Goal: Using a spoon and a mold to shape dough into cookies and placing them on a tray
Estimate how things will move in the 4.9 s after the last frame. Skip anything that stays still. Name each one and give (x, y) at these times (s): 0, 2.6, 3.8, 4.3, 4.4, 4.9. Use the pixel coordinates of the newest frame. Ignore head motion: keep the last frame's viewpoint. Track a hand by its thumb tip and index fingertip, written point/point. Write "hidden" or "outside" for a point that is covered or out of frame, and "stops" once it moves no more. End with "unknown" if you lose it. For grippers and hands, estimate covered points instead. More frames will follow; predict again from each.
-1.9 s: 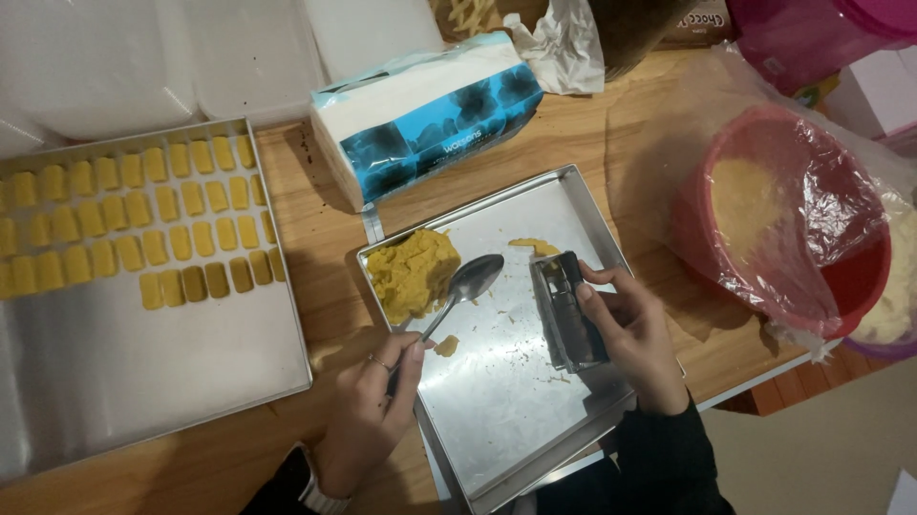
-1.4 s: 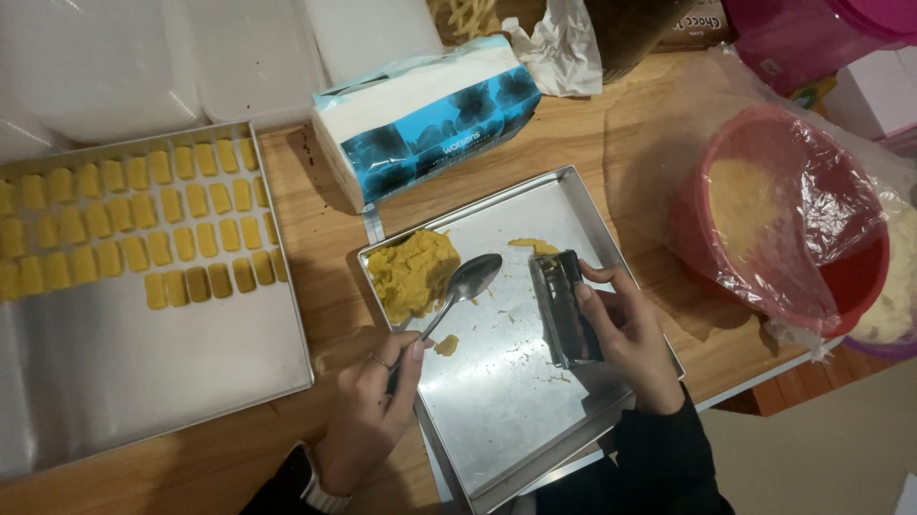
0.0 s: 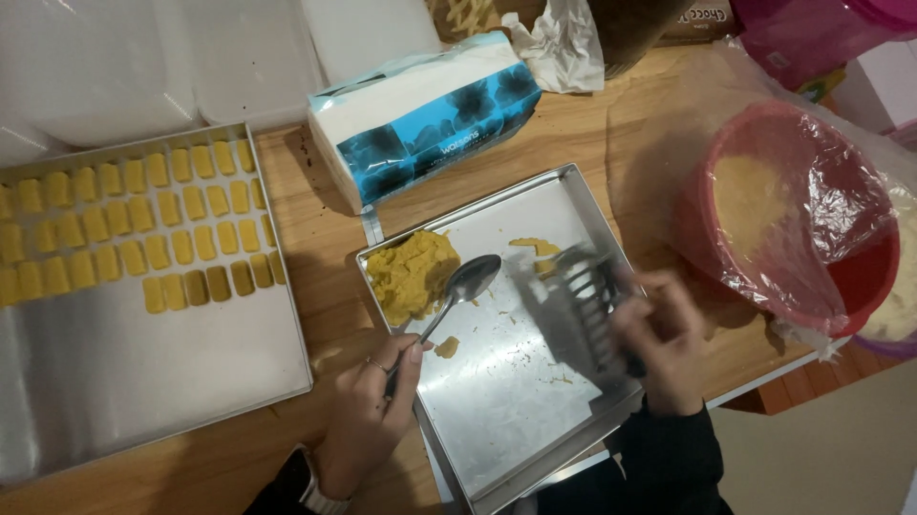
black and clear cookie mold: (596, 316) (532, 364) stops

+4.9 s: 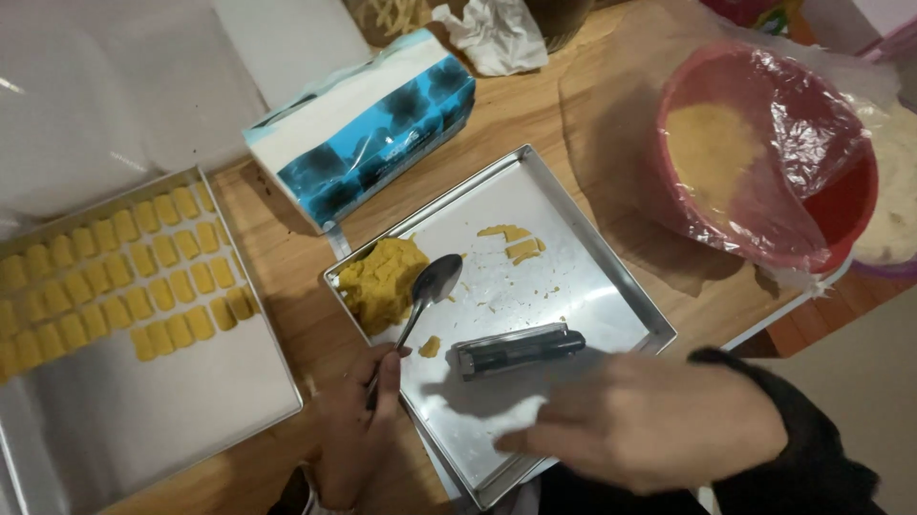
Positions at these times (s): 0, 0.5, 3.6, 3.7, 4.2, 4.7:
metal spoon: (414, 313) (421, 317) (413, 316) (410, 316) (558, 270) (607, 219)
left hand: (394, 361)/(405, 351) (396, 363)/(411, 358) (394, 365)/(403, 355) (388, 369)/(399, 357) (498, 331)/(504, 318) (433, 350)/(437, 331)
right hand: (542, 451)/(503, 441) (598, 475)/(574, 476) (719, 467)/(670, 407) (685, 385)/(652, 346) (580, 241)/(551, 255) (636, 195)/(622, 190)

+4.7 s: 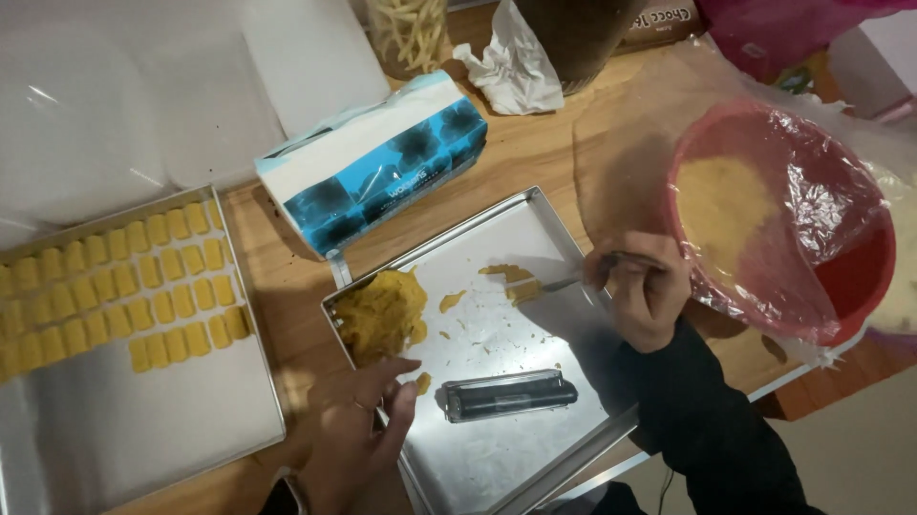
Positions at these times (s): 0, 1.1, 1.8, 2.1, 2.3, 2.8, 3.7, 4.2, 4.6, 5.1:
metal spoon: (599, 270) (588, 274) (585, 278) (580, 278) (586, 278) (583, 280) (574, 285) (574, 283) (576, 274) (582, 266)
left hand: (412, 387)/(419, 366) (410, 387)/(419, 372) (408, 386)/(419, 370) (409, 386)/(418, 371) (409, 386)/(419, 373) (410, 385)/(420, 373) (410, 388)/(418, 374) (409, 388)/(418, 376) (406, 387)/(418, 377) (446, 365)/(444, 334)
right hand: (630, 250)/(616, 243) (611, 258)/(586, 263) (604, 265)/(579, 274) (602, 264)/(577, 272) (610, 280)/(577, 274) (603, 269)/(581, 265) (595, 270)/(571, 274) (595, 277)/(563, 283) (622, 241)/(603, 234) (617, 230)/(609, 217)

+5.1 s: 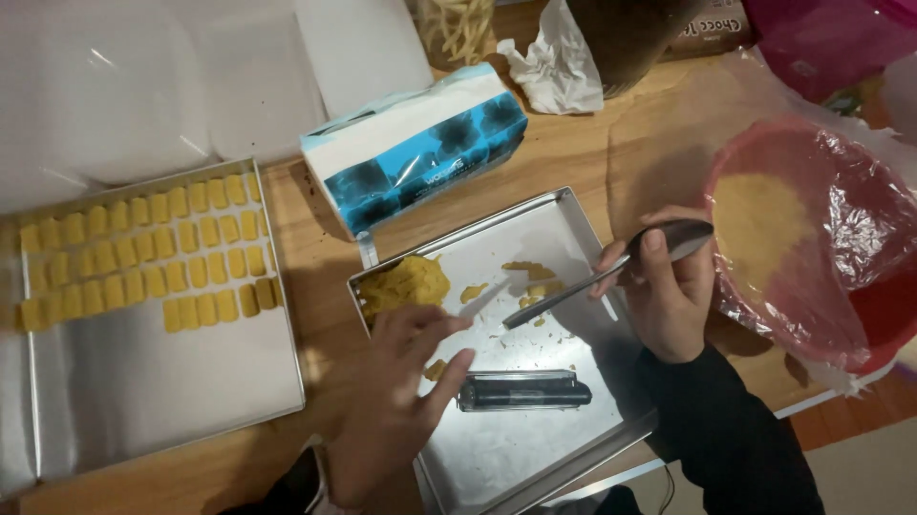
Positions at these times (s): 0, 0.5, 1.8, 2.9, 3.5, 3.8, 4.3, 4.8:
metal spoon: (613, 270) (662, 254) (662, 245) (653, 252) (641, 248) (642, 252) (608, 265) (575, 276)
left hand: (469, 355)/(470, 324) (472, 324)/(460, 310) (534, 318)/(553, 308) (520, 323)/(542, 308) (503, 327)/(506, 322) (505, 318)/(512, 309) (517, 329)/(510, 316) (503, 310)/(510, 302)
right hand: (653, 237)/(646, 224) (705, 226)/(698, 216) (701, 209)/(700, 192) (685, 212)/(682, 194) (669, 213)/(671, 199) (675, 208)/(676, 202) (635, 223)/(630, 214) (601, 245)/(598, 226)

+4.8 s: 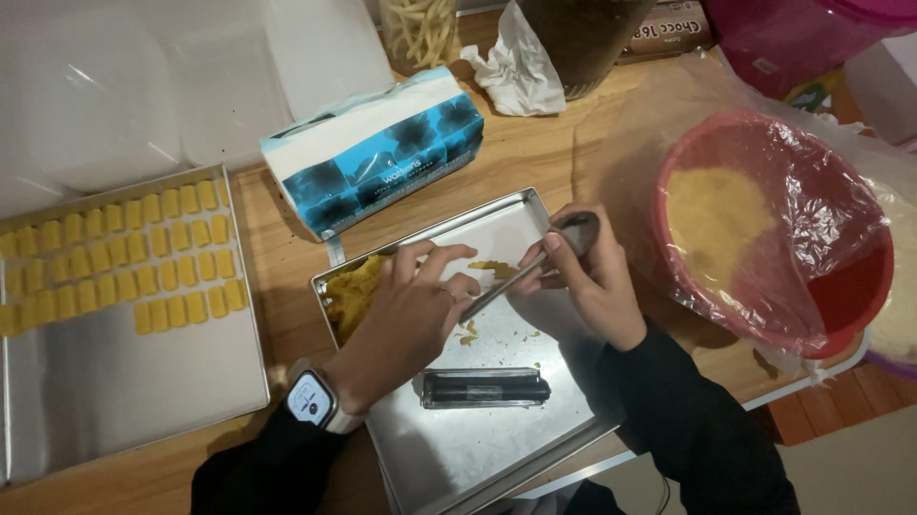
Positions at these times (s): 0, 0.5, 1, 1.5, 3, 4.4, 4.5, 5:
metal spoon: (530, 267) (580, 243) (586, 242) (603, 243) (594, 258) stops
left hand: (463, 303)/(471, 296) (482, 334)/(470, 284) (471, 302)/(457, 260) (440, 291)/(447, 259) (485, 310)/(485, 291) stops
right hand: (553, 236)/(550, 218) (603, 206)/(610, 193) (610, 206)/(622, 188) (637, 208)/(645, 192) (620, 235)/(632, 228) (629, 236)/(644, 222) stops

